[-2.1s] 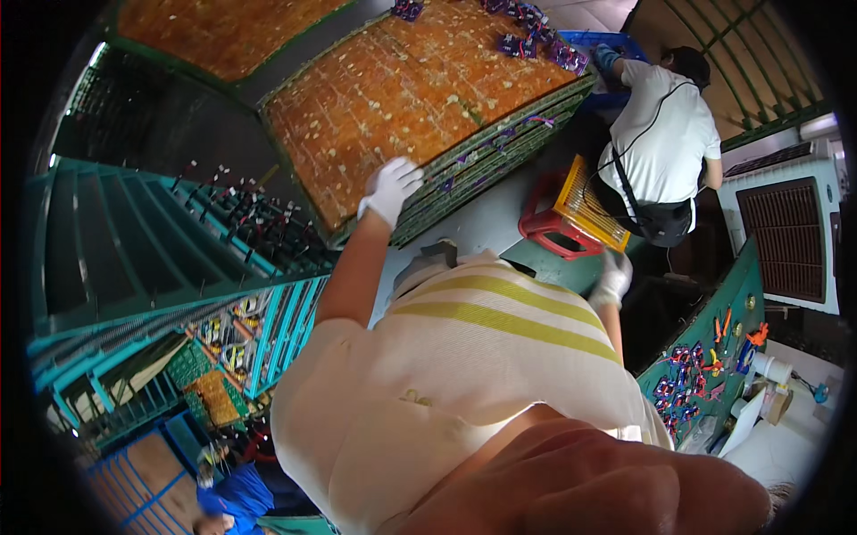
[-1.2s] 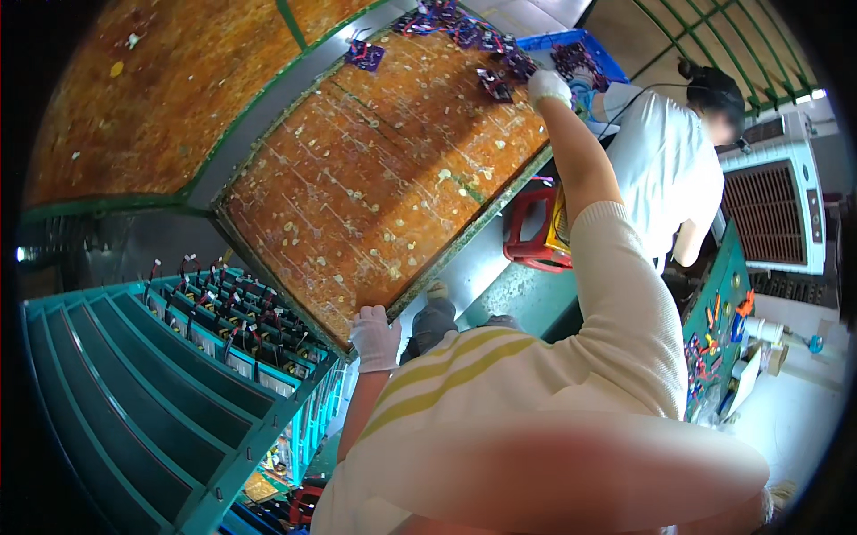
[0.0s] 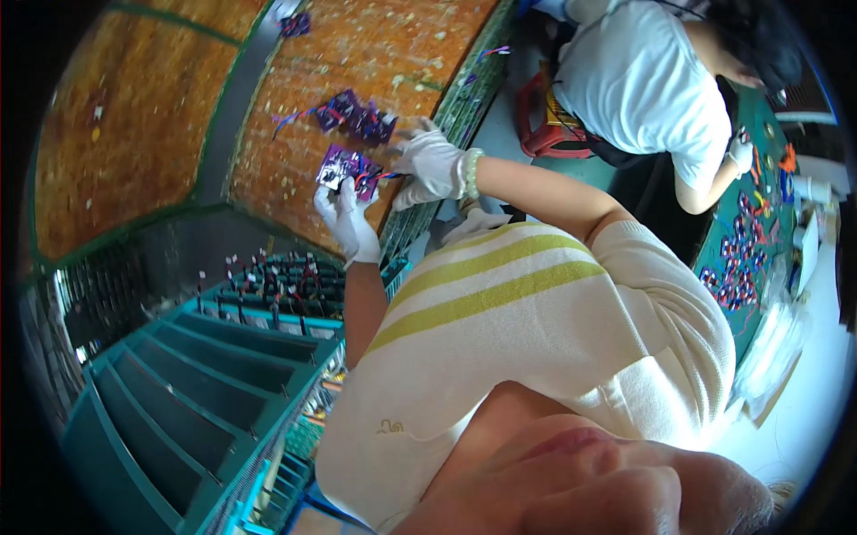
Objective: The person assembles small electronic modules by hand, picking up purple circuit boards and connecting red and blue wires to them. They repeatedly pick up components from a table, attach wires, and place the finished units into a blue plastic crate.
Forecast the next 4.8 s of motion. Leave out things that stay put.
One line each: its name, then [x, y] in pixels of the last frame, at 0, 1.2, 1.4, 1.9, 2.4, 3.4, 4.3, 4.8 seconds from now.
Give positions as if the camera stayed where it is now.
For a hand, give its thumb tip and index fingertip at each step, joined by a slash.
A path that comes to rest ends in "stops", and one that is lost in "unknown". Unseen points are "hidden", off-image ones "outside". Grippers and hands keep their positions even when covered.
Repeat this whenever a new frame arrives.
purple circuit board with red and blue wires: [347, 171] [568, 307] [596, 325] [567, 318] [549, 315] [523, 312] [585, 306] [544, 281]
left hand: [347, 181]/[335, 179] [555, 314]/[564, 286] [571, 334]/[593, 290] [562, 305]/[568, 311] [566, 333]/[551, 290] [535, 297]/[518, 302] [545, 305]/[567, 317] [458, 290]/[480, 257]
right hand: [398, 190]/[389, 165] [572, 242]/[549, 254] [585, 275]/[582, 279] [613, 268]/[578, 298] [579, 255]/[567, 255] [541, 319]/[540, 278] [575, 240]/[547, 230] [591, 322]/[587, 284]

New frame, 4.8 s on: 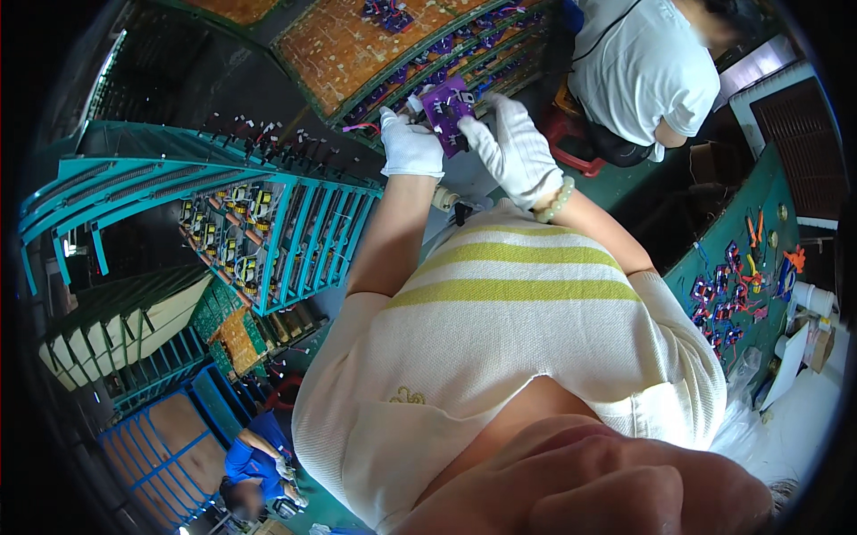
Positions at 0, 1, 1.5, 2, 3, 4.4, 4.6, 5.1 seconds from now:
purple circuit board with red and blue wires: [449, 114] [469, 80] [500, 89] [508, 85] [545, 112] [713, 258] hidden hidden
left hand: [377, 109]/[410, 98] [458, 82]/[458, 85] [466, 70]/[471, 70] [508, 85]/[497, 82] [521, 96]/[536, 124] [453, 133]/[469, 146] [451, 125]/[463, 138] [557, 121]/[558, 136]
right hand: [468, 128]/[483, 113] [485, 86]/[490, 76] [537, 80]/[527, 57] [548, 70]/[536, 55] [556, 137]/[574, 94] [720, 260]/[717, 271] [730, 246]/[735, 247] [626, 211]/[613, 217]

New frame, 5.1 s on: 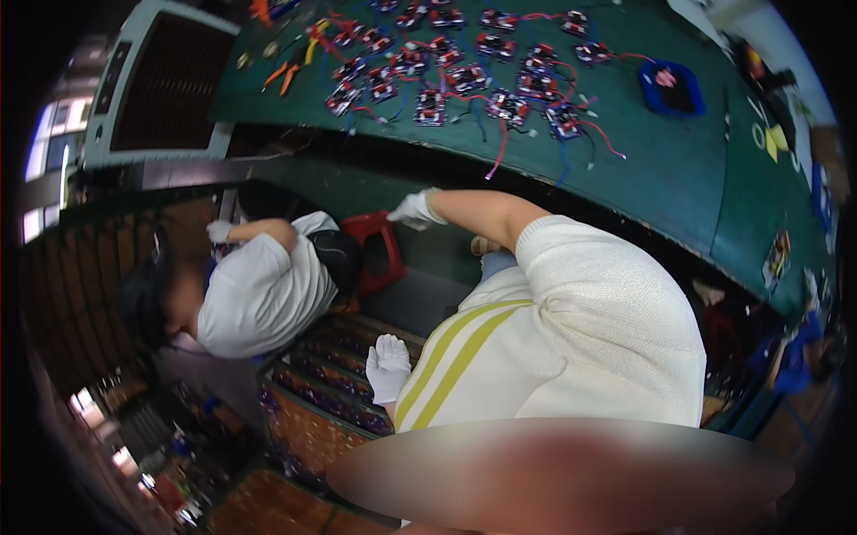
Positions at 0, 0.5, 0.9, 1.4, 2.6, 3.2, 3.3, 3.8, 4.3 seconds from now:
purple circuit board with red and blue wires: [378, 464] [378, 464] [378, 464] [378, 464] [378, 464] [375, 467] [382, 473] [433, 456] [417, 453]
left hand: [370, 349]/[380, 339] [362, 311]/[376, 302] [364, 346]/[374, 333] [390, 370]/[395, 354] [410, 458]/[417, 455] [374, 464]/[375, 462] [376, 470]/[377, 467] [426, 472]/[428, 470] [426, 453]/[428, 448]
right hand: [387, 217]/[402, 222] [477, 212]/[486, 218] [465, 203]/[470, 207] [444, 208]/[452, 214] [456, 205]/[460, 200] [394, 328]/[396, 319] [387, 367]/[392, 357] [409, 425]/[415, 417] [413, 460]/[418, 453]

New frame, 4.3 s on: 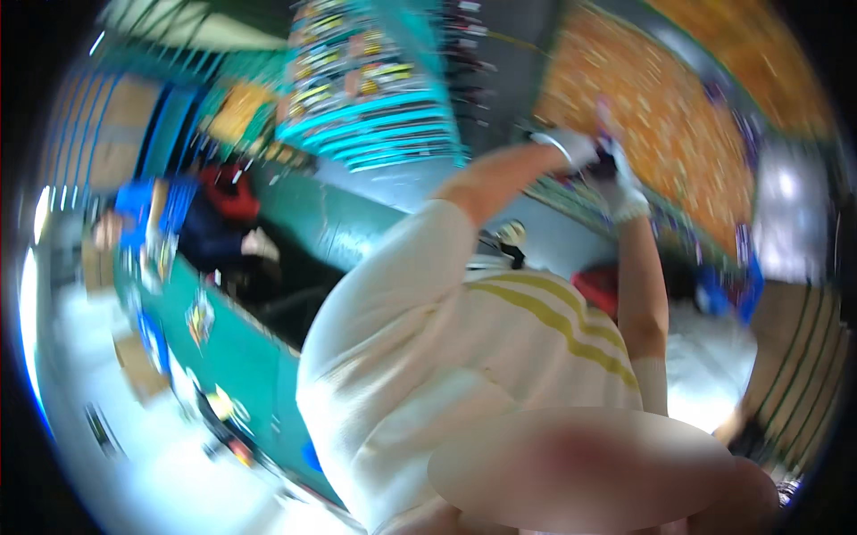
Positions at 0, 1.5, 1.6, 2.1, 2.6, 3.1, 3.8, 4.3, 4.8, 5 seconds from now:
purple circuit board with red and blue wires: [601, 158] [565, 276] [548, 294] [495, 379] [487, 306] [415, 272] [410, 201] [413, 200] [424, 234] [435, 253]
left hand: [590, 159]/[585, 155] [550, 237]/[548, 232] [534, 275]/[535, 268] [520, 361]/[522, 358] [484, 328]/[479, 308] [435, 271]/[431, 251] [356, 112]/[398, 115] [340, 158]/[371, 147] [463, 200]/[484, 209] [450, 216]/[467, 227]
right hand: [608, 151]/[599, 149] [568, 270]/[564, 264] [559, 293]/[561, 290] [565, 351]/[596, 323] [485, 336]/[482, 306] [481, 283]/[489, 281] [446, 286]/[477, 204] [423, 231]/[436, 212] [428, 310]/[427, 274] [459, 283]/[475, 251]

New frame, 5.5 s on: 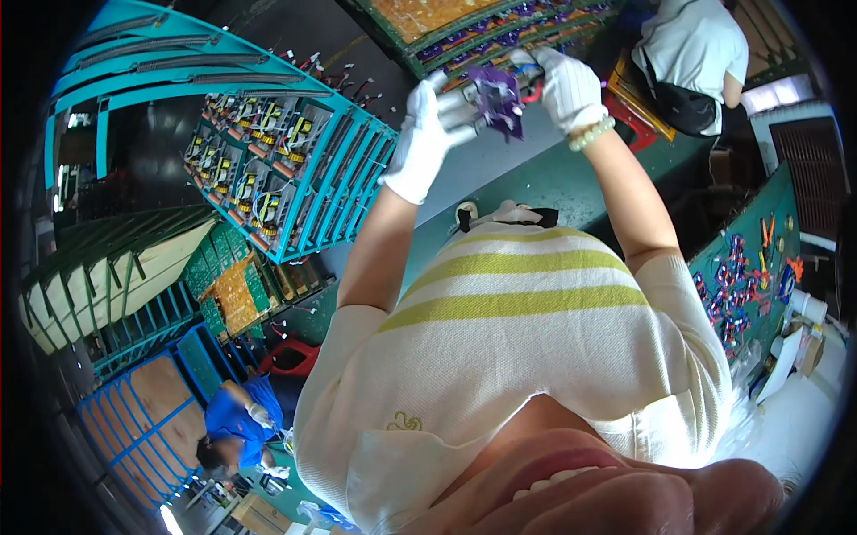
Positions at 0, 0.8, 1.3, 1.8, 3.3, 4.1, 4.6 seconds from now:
purple circuit board with red and blue wires: [498, 100] [443, 101] [446, 97] [464, 92] [569, 95] [609, 58] [731, 140]
left hand: [438, 87]/[460, 81] [434, 97]/[430, 77] [439, 83]/[415, 64] [440, 77]/[433, 55] [556, 92]/[534, 47] [589, 55]/[603, 53] [669, 90]/[670, 114]
right hand: [532, 70]/[528, 58] [492, 101]/[498, 93] [497, 70]/[525, 39] [498, 75]/[493, 65] [608, 86]/[594, 78] [629, 80]/[602, 85] [749, 176]/[739, 171]

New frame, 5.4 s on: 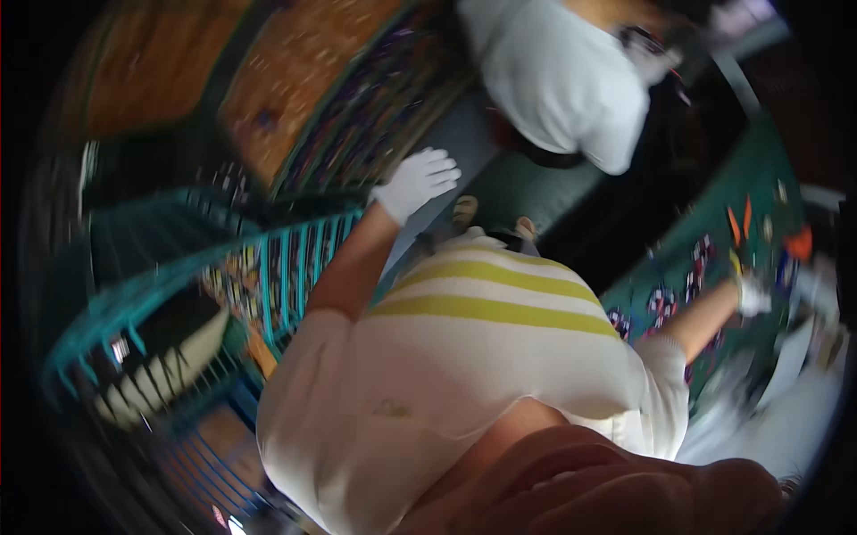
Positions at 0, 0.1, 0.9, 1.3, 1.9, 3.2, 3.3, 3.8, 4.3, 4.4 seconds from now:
purple circuit board with red and blue wires: [265, 120] [265, 120] [278, 125] [280, 123] [275, 164] [353, 244] [370, 255] [336, 225] [314, 235] [337, 245]
left hand: [426, 167]/[446, 168] [416, 163]/[438, 162] [278, 118]/[271, 130] [280, 137]/[264, 127] [285, 176]/[273, 160] [345, 212]/[337, 227] [364, 242]/[365, 245] [299, 204]/[311, 212] [271, 228]/[293, 230] [281, 234]/[311, 240]
right hand: [769, 279]/[767, 269] [781, 277]/[780, 271] [310, 131]/[319, 126] [303, 90]/[303, 113] [296, 168]/[282, 169] [370, 213]/[366, 208] [370, 206]/[356, 202] [329, 216]/[333, 174] [353, 225]/[345, 236] [357, 206]/[346, 226]

